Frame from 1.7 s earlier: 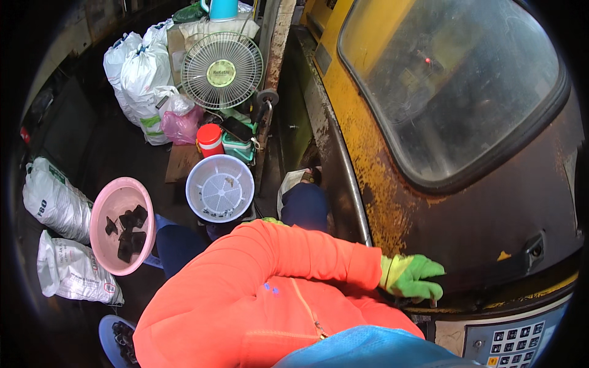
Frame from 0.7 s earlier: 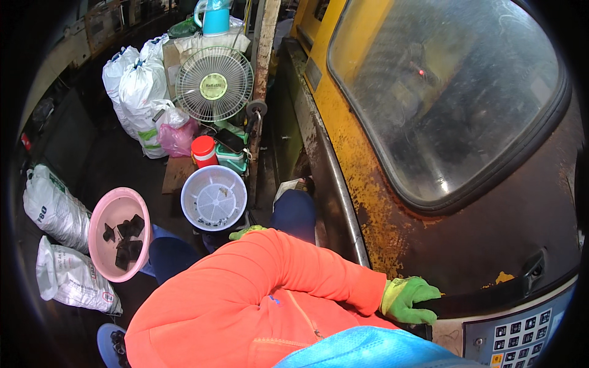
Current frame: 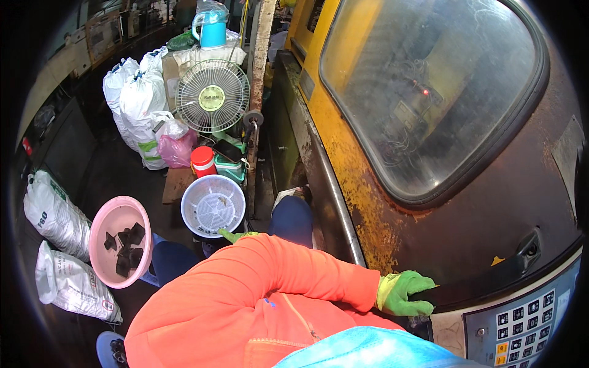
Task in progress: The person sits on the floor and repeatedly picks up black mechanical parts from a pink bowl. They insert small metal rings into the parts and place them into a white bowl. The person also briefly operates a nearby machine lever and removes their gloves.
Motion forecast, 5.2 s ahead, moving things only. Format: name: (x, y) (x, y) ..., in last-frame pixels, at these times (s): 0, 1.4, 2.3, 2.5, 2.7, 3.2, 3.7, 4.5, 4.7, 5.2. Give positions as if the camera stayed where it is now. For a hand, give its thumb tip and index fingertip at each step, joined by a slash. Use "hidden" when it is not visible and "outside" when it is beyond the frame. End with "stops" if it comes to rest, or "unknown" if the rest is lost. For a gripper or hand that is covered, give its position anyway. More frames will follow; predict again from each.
lavender plastic colander basket: (213, 206) (213, 206) (213, 206) (213, 206) (213, 206) (213, 206) (214, 207) (211, 198) (208, 186) (212, 197)
green work glove with yellow cuff: (405, 294) (404, 287) (216, 218) (212, 234) (207, 232) (181, 206) (217, 190) (207, 184) (220, 197) (242, 221)
left hand: (423, 315)/(428, 298) (416, 303)/(423, 284) (196, 209)/(205, 212) (191, 216)/(200, 220) (190, 213)/(198, 219) (164, 192)/(172, 198) (192, 187)/(197, 191) (181, 204)/(177, 198) (175, 198)/(176, 190) (181, 202)/(177, 195)
right hand: (345, 270)/(348, 262) (322, 252)/(322, 245) (199, 206)/(192, 210) (191, 220)/(188, 221) (189, 216)/(184, 218) (211, 196)/(205, 193) (257, 159)/(252, 155) (226, 184)/(225, 181) (239, 192)/(237, 188) (257, 212)/(253, 207)

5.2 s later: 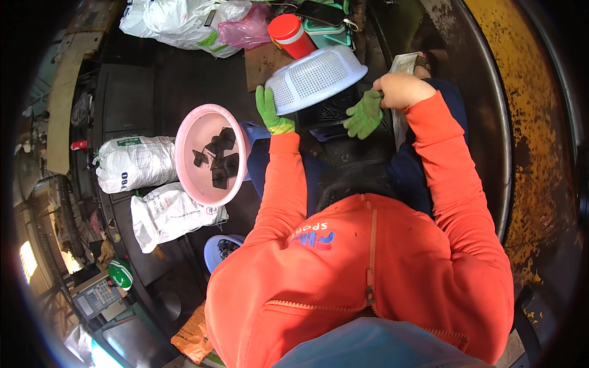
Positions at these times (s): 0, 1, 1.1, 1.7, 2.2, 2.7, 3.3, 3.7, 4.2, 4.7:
lavender plastic colander basket: (315, 80) (255, 70) stops
green work glove with yellow cuff: (365, 114) (361, 118) (353, 106) (349, 76) stops
left hand: (273, 96)/(266, 87) (268, 88)/(257, 87) (263, 89)/(259, 91) (281, 119)/(287, 117) (319, 117)/(322, 124) (332, 128)/(334, 128) (337, 132)/(334, 130) (348, 140)/(344, 130) (352, 144)/(348, 137) (283, 59)/(288, 54)
right hand: (386, 104)/(379, 94) (377, 108)/(369, 102) (373, 95)/(365, 91) (348, 92)/(360, 72) (313, 73)/(310, 56) (359, 128)/(344, 109) (363, 128)/(359, 110) (366, 129)/(362, 111) (375, 128)/(372, 112) (330, 78)/(326, 75)

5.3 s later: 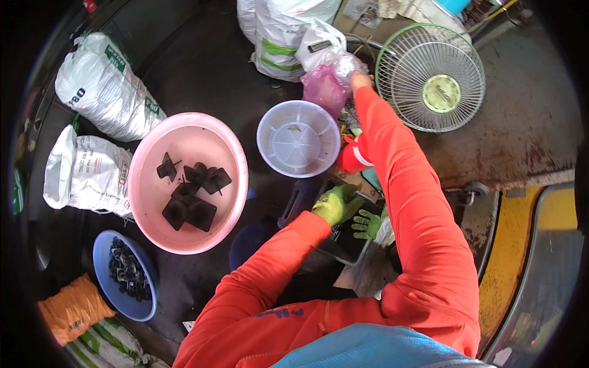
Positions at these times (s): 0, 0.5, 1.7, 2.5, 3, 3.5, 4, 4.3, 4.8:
bread roll in clear plastic bag: (348, 68) (345, 71) (344, 84) (392, 236) (400, 262) (412, 284) (430, 293) (425, 294) (415, 297)
left hand: (360, 201)/(356, 190) (359, 203)/(356, 193) (355, 178)/(348, 170) (376, 232)/(385, 219) (379, 265)/(387, 235) (390, 279)/(402, 262) (411, 270)/(415, 251) (404, 292)/(417, 273) (398, 305)/(414, 277)
right hand: (354, 66)/(363, 77) (333, 63)/(347, 63) (350, 83)/(349, 81) unknown

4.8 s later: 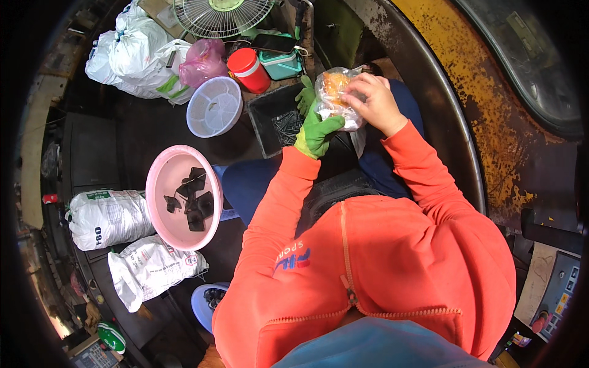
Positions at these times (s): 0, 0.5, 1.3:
left hand: (342, 119)/(340, 89) (331, 122)/(327, 90) (338, 111)/(322, 84)
right hand: (343, 101)/(346, 86) (370, 69)/(368, 57) (335, 105)/(332, 83)

